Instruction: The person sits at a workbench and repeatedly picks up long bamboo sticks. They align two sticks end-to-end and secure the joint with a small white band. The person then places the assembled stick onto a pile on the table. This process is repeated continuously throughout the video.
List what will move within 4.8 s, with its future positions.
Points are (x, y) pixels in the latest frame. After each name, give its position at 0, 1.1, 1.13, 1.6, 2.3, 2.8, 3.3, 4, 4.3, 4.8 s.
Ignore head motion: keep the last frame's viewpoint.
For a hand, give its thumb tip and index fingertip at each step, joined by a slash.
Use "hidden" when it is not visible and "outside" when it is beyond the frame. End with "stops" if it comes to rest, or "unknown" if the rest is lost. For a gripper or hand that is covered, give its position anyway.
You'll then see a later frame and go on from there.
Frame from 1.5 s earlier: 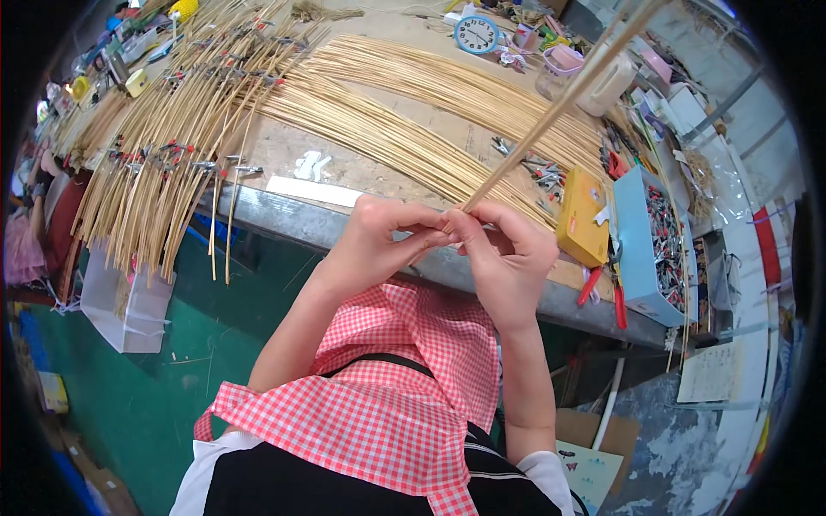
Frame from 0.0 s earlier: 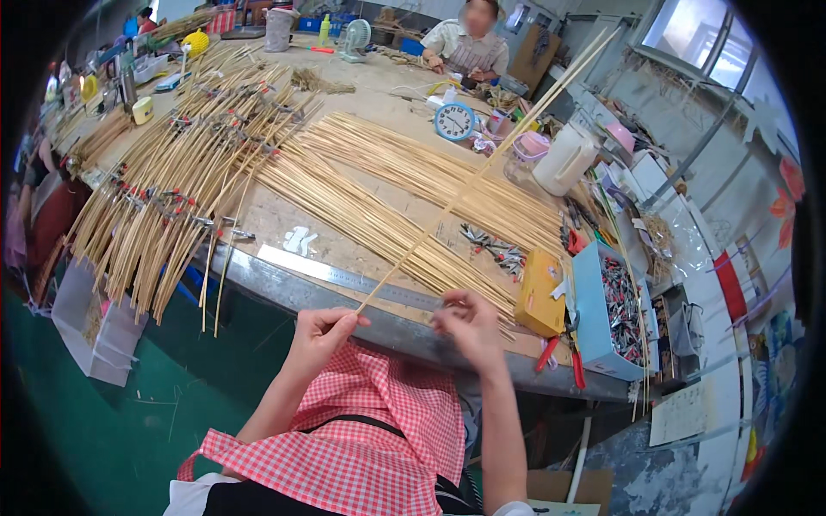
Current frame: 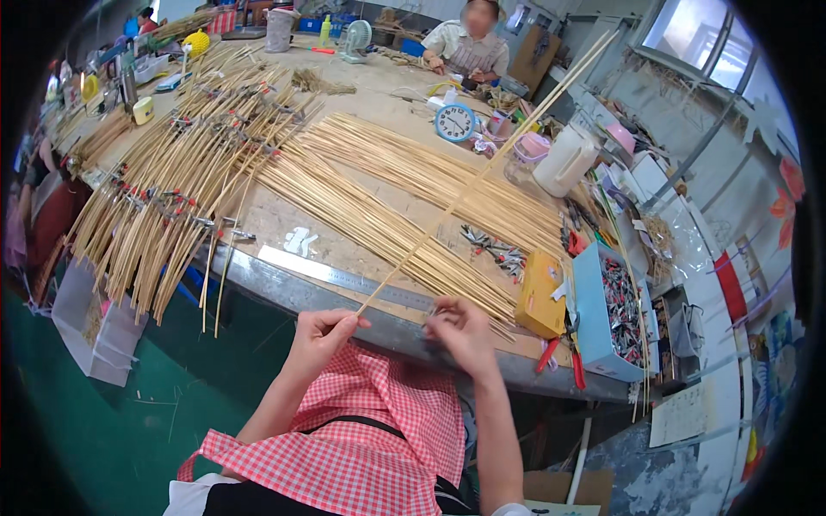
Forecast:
bundle of thin bamboo sticks: (471, 187) (519, 262) (519, 262) (518, 271) (535, 311) (467, 335) (466, 350) (436, 298) (426, 301) (407, 323)
small metal clip with red tips: (435, 322) (425, 339) (426, 339) (415, 346) hidden hidden hidden hidden hidden hidden
left hand: (356, 319)/(365, 326) (388, 352)/(394, 354) (388, 353)/(394, 355) (384, 359)/(390, 362) (407, 343)/(421, 323) (385, 361)/(390, 350) (366, 375)/(370, 366) (346, 340)/(353, 344) (349, 341)/(353, 342) (365, 345)/(366, 338)
right hand: (436, 319)/(436, 310) (427, 348)/(421, 338) (427, 347)/(422, 339) (424, 352)/(421, 337) (396, 352)/(393, 347) (464, 349)/(466, 335) (428, 357)/(427, 354) (502, 255)/(504, 248) (504, 256)/(506, 247) (402, 360)/(393, 343)

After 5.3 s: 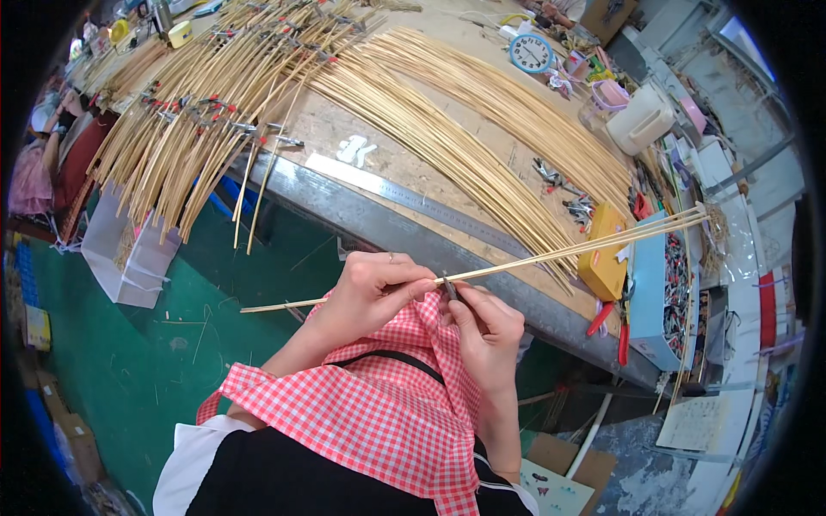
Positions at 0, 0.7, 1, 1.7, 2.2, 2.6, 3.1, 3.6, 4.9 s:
bundle of thin bamboo sticks: (475, 273) (485, 290) (484, 280) (507, 298) (481, 309) (475, 315) (413, 288) (403, 286) (412, 278)
small metal clip with red tips: hidden hidden (361, 271) (305, 290) (308, 310) (310, 298) (270, 300) (258, 307) (256, 314)
small metal clip with red tips: (449, 289) (536, 309) (569, 313) hidden hidden hidden hidden hidden hidden
left hand: (430, 285)/(433, 279) (359, 283)/(369, 269) (310, 234)/(320, 228) (486, 306)/(504, 288) (458, 315)/(469, 303) (467, 319)/(477, 311) (408, 294)/(412, 294) (400, 290)/(405, 289) (415, 279)/(421, 274)
right hand: (459, 300)/(456, 281) (590, 294)/(578, 288) (617, 303)/(607, 296) (457, 294)/(456, 288) (538, 305)/(535, 297) (504, 312)/(502, 305) (561, 204)/(560, 196) (549, 163)/(547, 157) (451, 293)/(448, 276)

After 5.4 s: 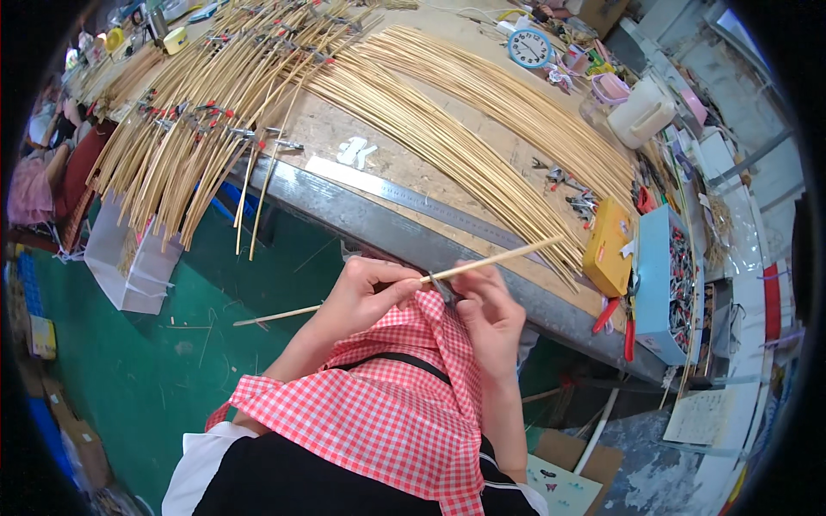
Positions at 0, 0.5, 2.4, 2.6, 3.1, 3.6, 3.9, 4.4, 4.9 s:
bundle of thin bamboo sticks: (416, 281) (472, 319) (392, 191) (279, 85) (235, 59) hidden hidden hidden hidden
small metal clip with red tips: (262, 325) (304, 323) (316, 230) (238, 149) hidden hidden hidden hidden hidden
small metal clip with red tips: (441, 289) (609, 324) (595, 181) outside hidden hidden hidden hidden hidden
left hand: (418, 285)/(422, 282) (310, 241)/(322, 225) (251, 238)/(254, 228) (187, 207)/(189, 195) (137, 164)/(137, 144) (303, 223)/(307, 216) (372, 238)/(361, 190) (371, 244)/(365, 193) (378, 248)/(371, 199)
right hand: (459, 294)/(465, 271) (641, 311)/(628, 309) (672, 352)/(671, 335) (670, 346)/(668, 332) (664, 340)/(662, 327) (660, 332)/(654, 319) (632, 272)/(620, 266) (573, 170)/(571, 168) (580, 171)/(577, 169)

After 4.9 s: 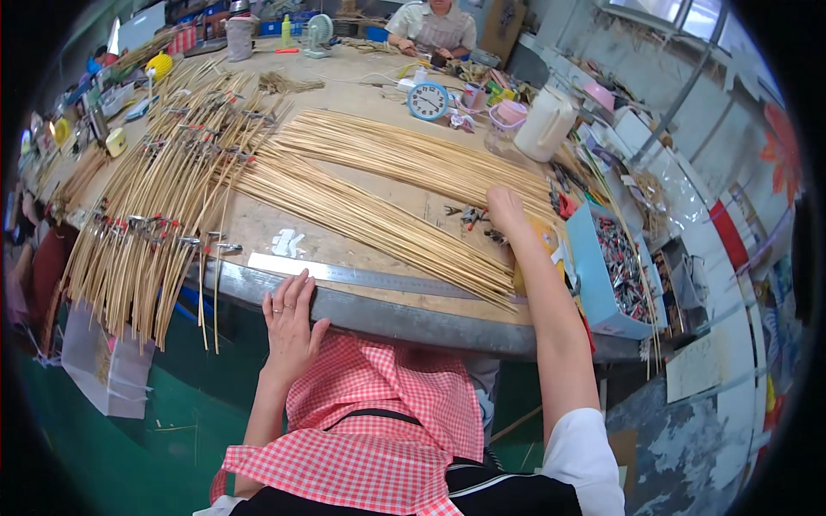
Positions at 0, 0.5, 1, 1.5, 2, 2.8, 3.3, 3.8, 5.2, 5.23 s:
bundle of thin bamboo sticks: hidden (417, 146) (414, 142) (286, 220) (230, 278) (247, 291) (264, 307) (282, 313) (275, 274) (284, 269)
left hand: (326, 322)/(309, 281) (329, 323)/(312, 285) (328, 322)/(315, 287) (256, 280)/(253, 241) (253, 295)/(259, 286) (249, 295)/(257, 282) (253, 301)/(260, 293) (269, 305)/(277, 298) (291, 284)/(300, 276) (292, 279)/(301, 271)
right hand: (497, 203)/(494, 202) (516, 179)/(513, 175) (528, 181)/(529, 181) (423, 356)/(421, 352) (413, 360)/(411, 359) (422, 346)/(413, 339) (436, 328)/(429, 315) (456, 267)/(457, 264) (411, 368)/(411, 357) (411, 367)/(410, 355)

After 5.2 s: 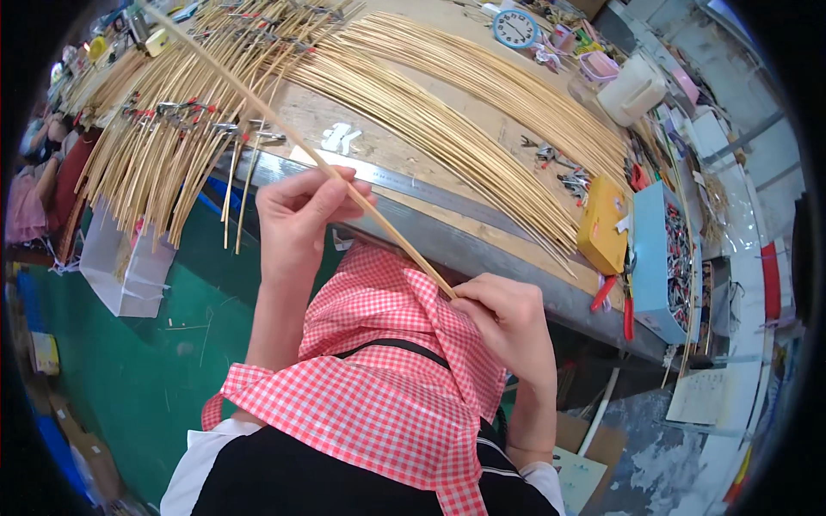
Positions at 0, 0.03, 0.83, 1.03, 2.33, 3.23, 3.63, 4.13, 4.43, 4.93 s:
bundle of thin bamboo sticks: (323, 165) (335, 161) (625, 133) (624, 141) (546, 107) (591, 163) (593, 167) (577, 243) (562, 241) (524, 263)
small metal clip with red tips: hidden hidden hidden hidden (565, 163) (462, 255) (458, 259) (381, 294) hidden hidden
left hand: (342, 179)/(353, 172) (344, 173)/(356, 166) (506, 218)/(515, 198) (495, 228)/(503, 211) (415, 219)/(427, 221) (435, 256)/(446, 251) (435, 261)/(447, 257) (377, 268)/(392, 246) (440, 276)/(453, 253) (410, 290)/(415, 276)
right hand: (460, 305)/(463, 292) (460, 304)/(463, 290) (537, 197)/(540, 186) (521, 213)/(527, 201) (567, 166)/(564, 163) (473, 262)/(463, 247) (474, 266)/(470, 245) (465, 265)/(460, 255) (409, 280)/(410, 265) (513, 264)/(509, 258)

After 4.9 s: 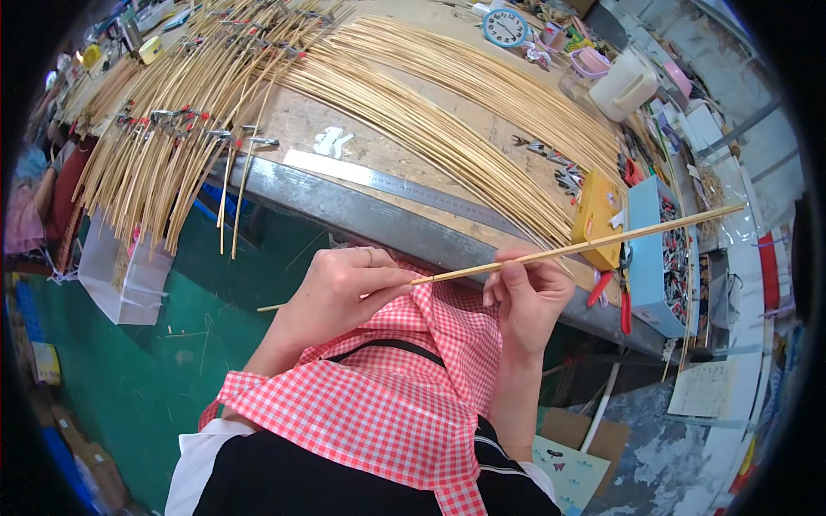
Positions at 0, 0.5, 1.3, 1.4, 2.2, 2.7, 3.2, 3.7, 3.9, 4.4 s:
bundle of thin bamboo sticks: (516, 261) (521, 276) (482, 225) (481, 223) (444, 220) (419, 245) (425, 260) (435, 280) (436, 280) (425, 283)
small metal clip with red tips: hidden hidden hidden hidden (413, 259) (426, 258) (429, 276) (433, 297) (431, 296) (403, 305)
left hand: (403, 291)/(408, 276) (416, 298)/(421, 295) (384, 271)/(390, 269) (384, 269)/(390, 267) (384, 256)/(387, 250) (399, 261)/(403, 252) (403, 273)/(410, 264) (415, 294)/(424, 281) (412, 293)/(421, 280) (404, 279)/(409, 251)
right hand: (505, 261)/(501, 256) (446, 289)/(447, 279) (561, 173)/(567, 170) (559, 175)/(565, 172) (421, 271)/(419, 251) (433, 263)/(426, 252) (464, 256)/(461, 237) (476, 262)/(468, 259) (474, 261)/(465, 259) (448, 269)/(441, 269)

